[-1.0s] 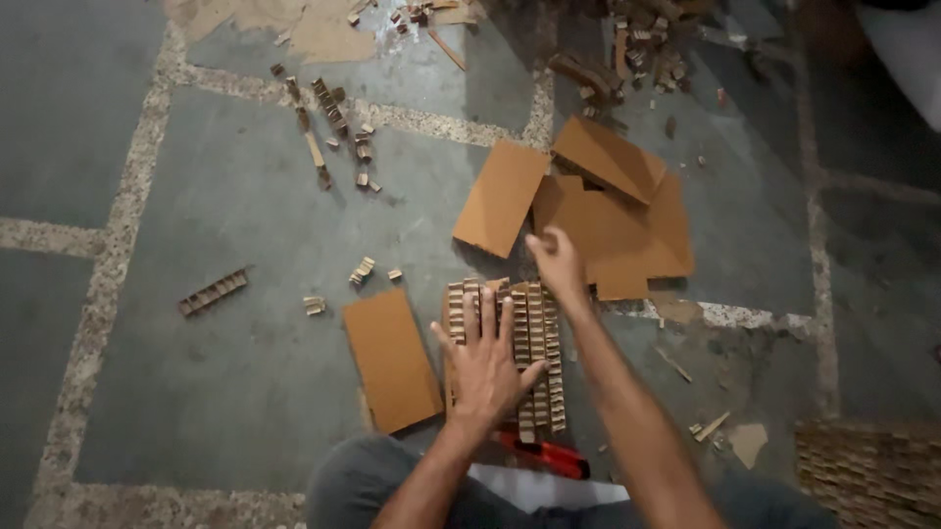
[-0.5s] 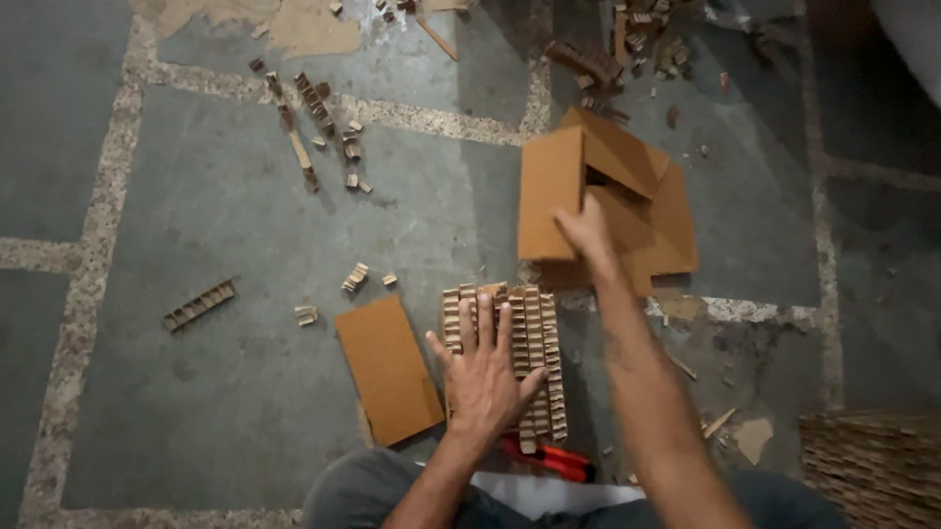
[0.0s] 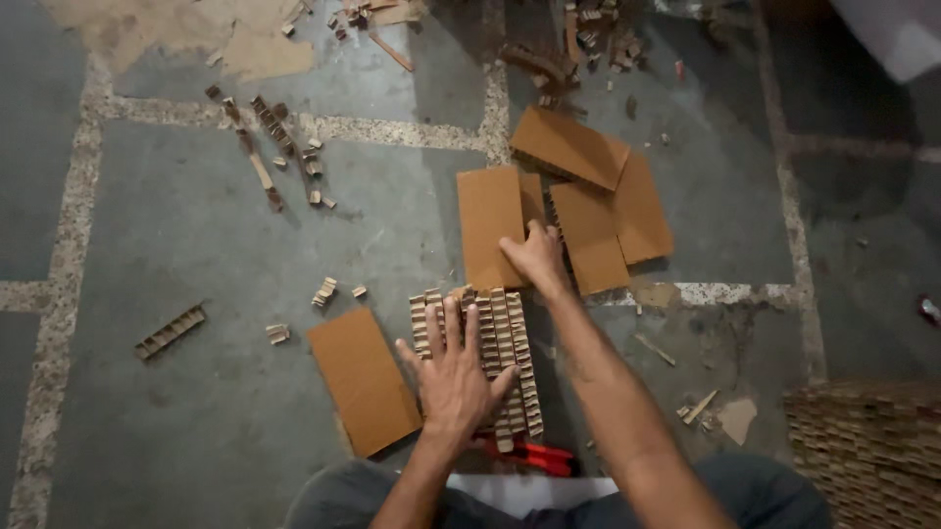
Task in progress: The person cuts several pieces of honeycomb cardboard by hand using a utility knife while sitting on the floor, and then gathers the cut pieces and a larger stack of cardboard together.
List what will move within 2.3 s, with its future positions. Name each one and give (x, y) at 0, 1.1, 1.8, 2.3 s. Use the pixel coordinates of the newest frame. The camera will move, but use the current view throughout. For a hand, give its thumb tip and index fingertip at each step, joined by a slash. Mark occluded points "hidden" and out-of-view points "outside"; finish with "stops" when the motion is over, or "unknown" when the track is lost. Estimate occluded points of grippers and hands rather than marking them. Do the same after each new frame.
rectangular brown cardboard piece: (591, 237) (572, 255) (570, 354) (570, 354)
left hand: (515, 369)/(468, 305) (525, 386)/(486, 316) (519, 372)/(471, 307) (520, 371)/(474, 305)
right hand: (504, 238)/(532, 217) (574, 285)/(615, 259) (557, 374)/(590, 326) (585, 194)/(614, 163)

